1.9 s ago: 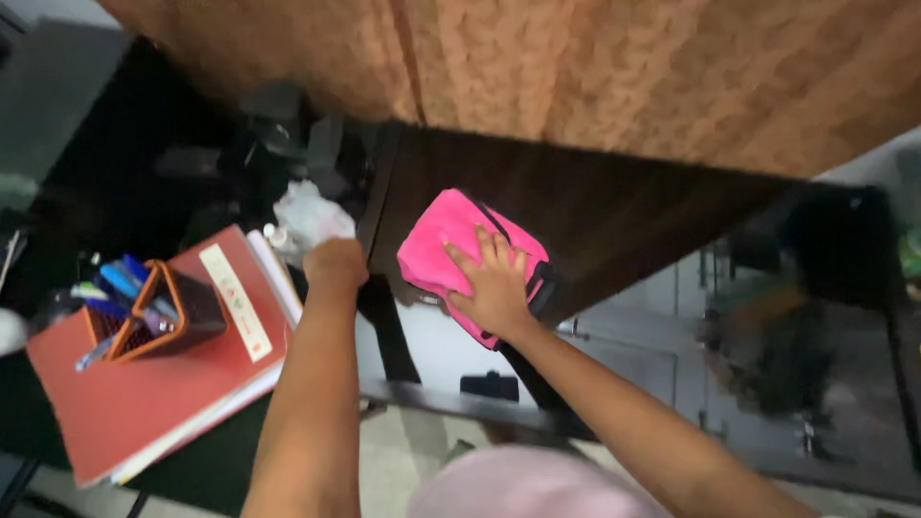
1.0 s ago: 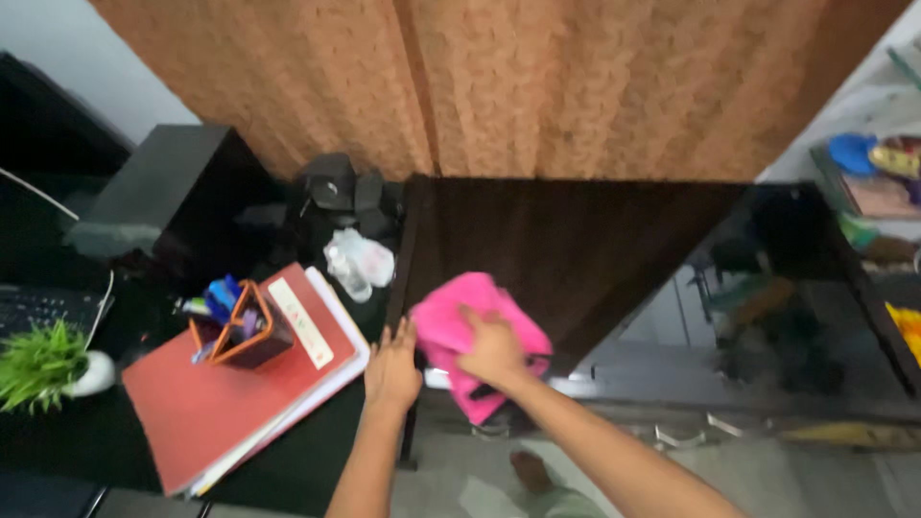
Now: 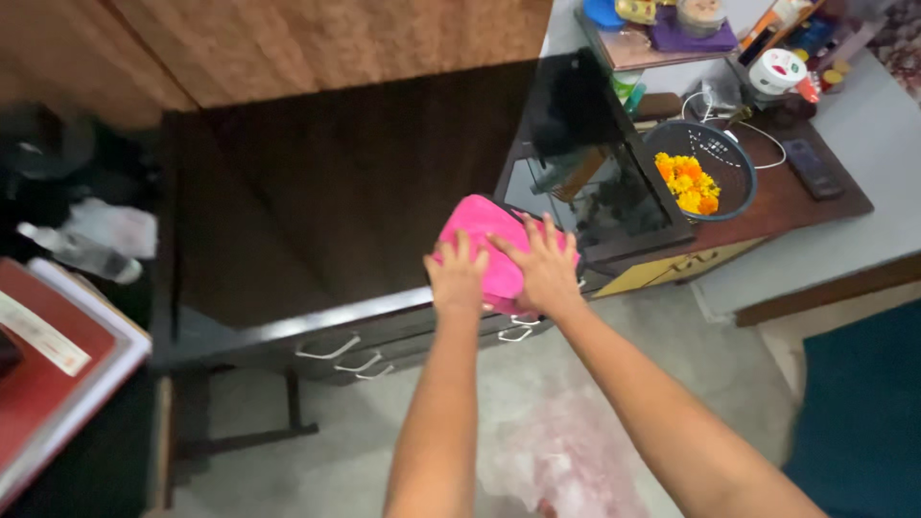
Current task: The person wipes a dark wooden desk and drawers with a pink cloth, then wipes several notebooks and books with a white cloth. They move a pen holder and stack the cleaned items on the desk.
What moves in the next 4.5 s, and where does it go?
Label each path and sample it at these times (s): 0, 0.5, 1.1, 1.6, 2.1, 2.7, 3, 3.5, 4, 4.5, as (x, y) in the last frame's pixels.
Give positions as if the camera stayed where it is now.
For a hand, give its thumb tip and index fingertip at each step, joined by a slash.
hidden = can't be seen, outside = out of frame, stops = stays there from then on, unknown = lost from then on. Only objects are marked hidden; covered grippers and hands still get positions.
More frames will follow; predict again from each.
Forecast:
pink cloth: (497, 252) (492, 248) (301, 254) (252, 271) (363, 250) (416, 251) (389, 265) (410, 292) (431, 315) (536, 278)
left hand: (482, 307)/(483, 249) (491, 311)/(480, 243) (292, 306)/(273, 256) (260, 325)/(225, 281) (373, 299)/(350, 234) (403, 263)/(384, 218) (377, 276)/(379, 257) (405, 302)/(408, 288) (426, 325)/(432, 311) (521, 297)/(537, 284)
right hand: (497, 301)/(489, 235) (509, 303)/(489, 235) (298, 316)/(282, 252) (263, 324)/(232, 266) (376, 298)/(361, 236) (418, 283)/(410, 215) (414, 293)/(398, 269) (428, 312)/(418, 305) (447, 334)/(442, 321) (554, 296)/(549, 288)

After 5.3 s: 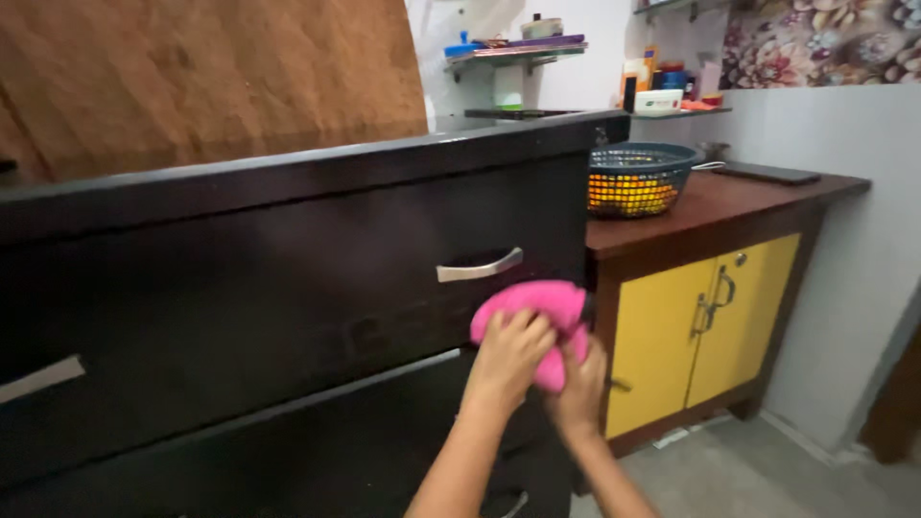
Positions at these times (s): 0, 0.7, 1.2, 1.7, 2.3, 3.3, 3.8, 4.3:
pink cloth: (535, 328) (420, 460) (156, 370) outside outside (344, 459) outside (376, 501)
left hand: (542, 352)/(550, 338) (409, 506)/(418, 490) (198, 431)/(170, 376) outside outside (345, 507)/(356, 459) outside outside/(385, 511)
right hand: (542, 378)/(558, 343) (443, 497)/(450, 457) (176, 440)/(176, 372) outside outside (368, 512)/(355, 476) outside outside

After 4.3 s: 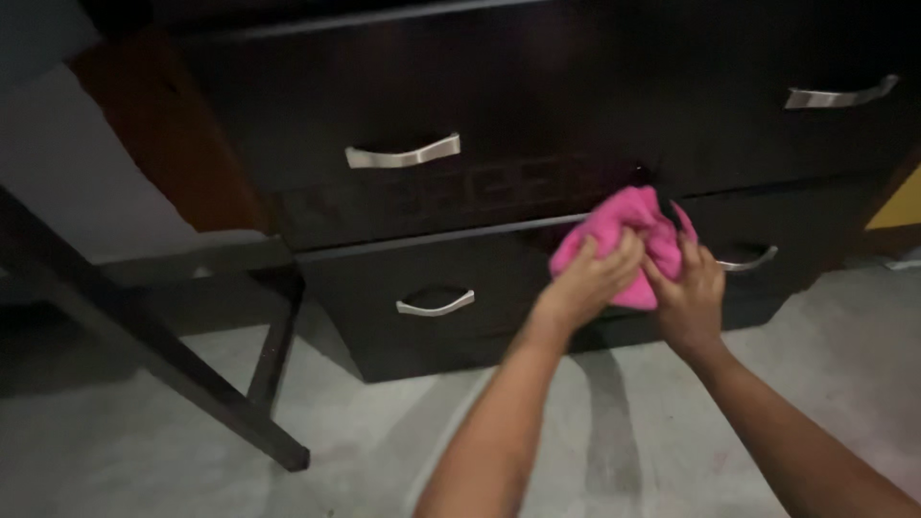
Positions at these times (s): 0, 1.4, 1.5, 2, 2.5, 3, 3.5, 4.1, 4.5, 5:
pink cloth: (622, 245) (800, 283) (806, 257) (825, 268) (641, 325) (711, 22) (664, 38) outside outside outside
left hand: (609, 284)/(632, 254) (791, 273)/(823, 248) (789, 245)/(811, 221) (614, 256)/(694, 193) (622, 256)/(711, 192) (570, 136)/(716, 49) (509, 112)/(600, 8) outside outside outside
right hand: (655, 285)/(643, 264) (773, 297)/(844, 256) (730, 275)/(863, 238) (853, 245)/(870, 255) (644, 301)/(660, 314) (603, 117)/(678, 25) (589, 154)/(673, 37) outside outside outside

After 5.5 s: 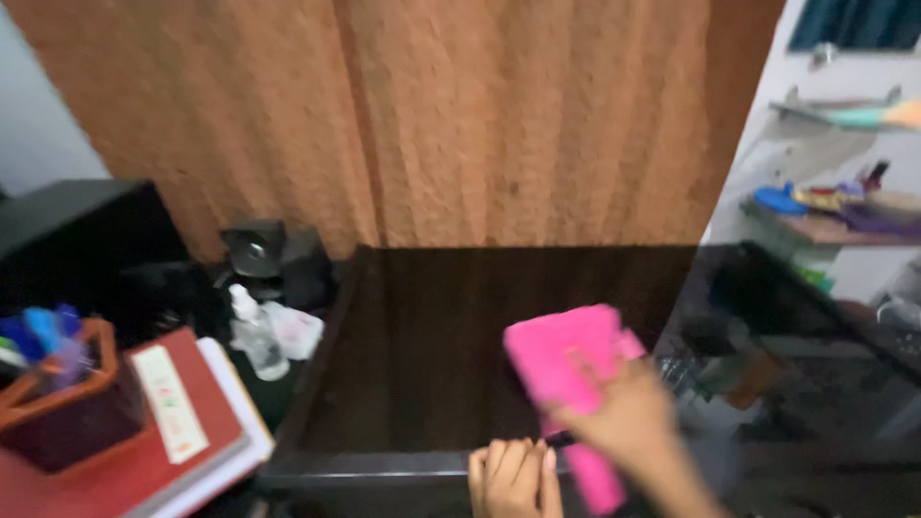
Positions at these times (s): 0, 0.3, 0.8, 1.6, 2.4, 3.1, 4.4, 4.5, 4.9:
pink cloth: (576, 374) (494, 398) (381, 397) (452, 271) (760, 294) (605, 339) (787, 316) stops
left hand: (548, 456)/(539, 448) (382, 446)/(369, 472) (366, 414)/(361, 419) (405, 346)/(397, 316) (489, 336)/(490, 313) (492, 350)/(493, 326) (392, 324)/(395, 292) (340, 326)/(345, 292) (96, 385)/(94, 344)
right hand: (555, 409)/(575, 345) (507, 475)/(508, 413) outside/(361, 461) (404, 409)/(407, 364) (756, 346)/(770, 315) (615, 453)/(603, 405) (491, 361)/(493, 293) (415, 347)/(417, 279) (270, 372)/(284, 316)

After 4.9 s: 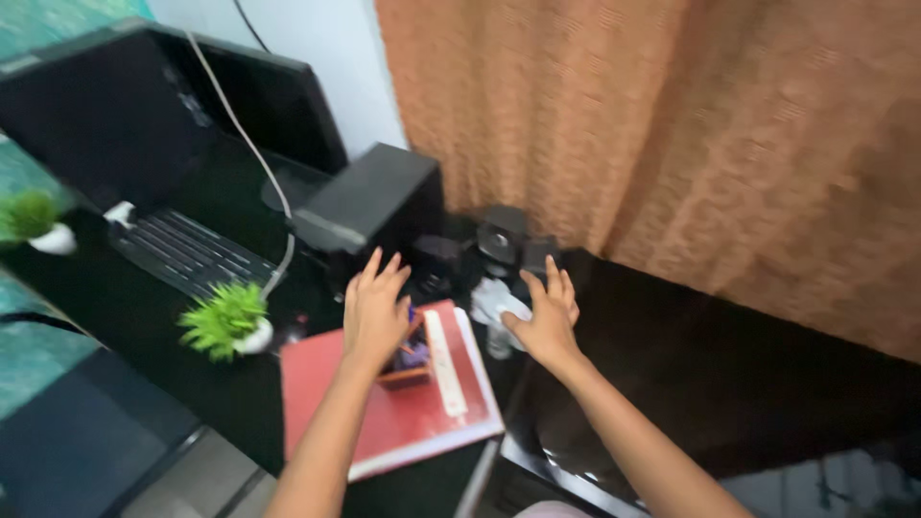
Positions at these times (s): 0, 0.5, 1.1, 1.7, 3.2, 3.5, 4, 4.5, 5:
white cloth: (497, 304) (497, 304) (497, 304) (497, 304) (497, 304) (497, 304) (504, 289) (455, 290) (402, 300)
orange mesh pen holder: (407, 357) (402, 327) (450, 293) (757, 425) (360, 189) stops
red folder with white label: (386, 396) (386, 396) (386, 396) (386, 396) (386, 396) (395, 372) (411, 369) (426, 384) (416, 391)
left hand: (406, 300)/(408, 269) (379, 291)/(379, 296) (418, 276)/(423, 277) (702, 384)/(698, 373) (333, 250)/(320, 237) (340, 372)/(288, 361) (336, 381)/(312, 360) (346, 391)/(328, 384) (334, 394)/(323, 384)
right hand: (505, 320)/(523, 275) (428, 332)/(432, 331) (482, 302)/(473, 302) (808, 466)/(786, 452) (416, 169)/(415, 186) (456, 346)/(476, 323) (522, 310)/(500, 283) (476, 292)/(474, 270) (423, 347)/(419, 318)

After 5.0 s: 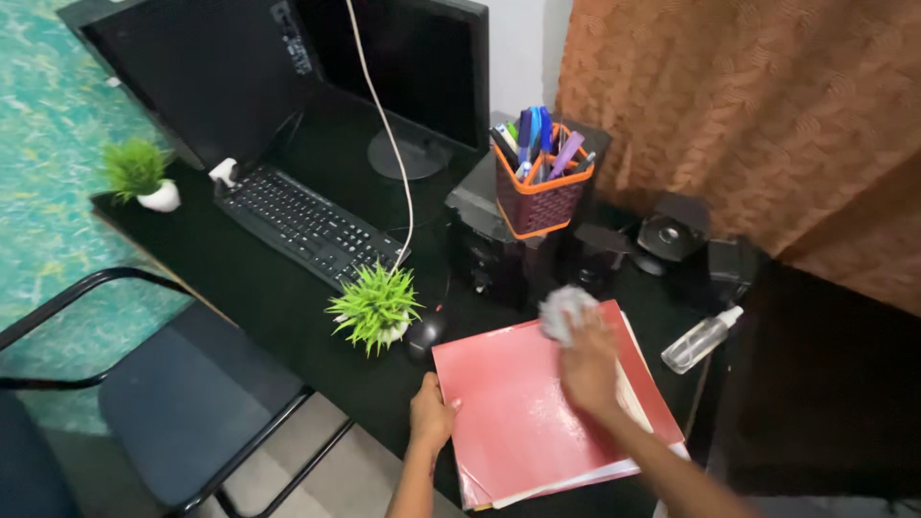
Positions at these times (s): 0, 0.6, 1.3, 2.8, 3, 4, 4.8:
white cloth: (567, 314) (582, 370) (557, 344) (463, 430) (674, 383) (568, 387) (591, 427)
red and yellow notebook: hidden hidden hidden hidden hidden (557, 413) (574, 420)
left hand: (458, 401)/(445, 389) (453, 395)/(450, 391) (460, 394)/(457, 392) (453, 383)/(454, 376) (453, 379)/(454, 380) (447, 405)/(444, 392) (465, 410)/(465, 409)
right hand: (577, 365)/(571, 332) (576, 406)/(575, 375) (543, 377)/(544, 346) (480, 460)/(477, 432) (665, 419)/(668, 381) (546, 419)/(552, 389) (573, 468)/(588, 428)

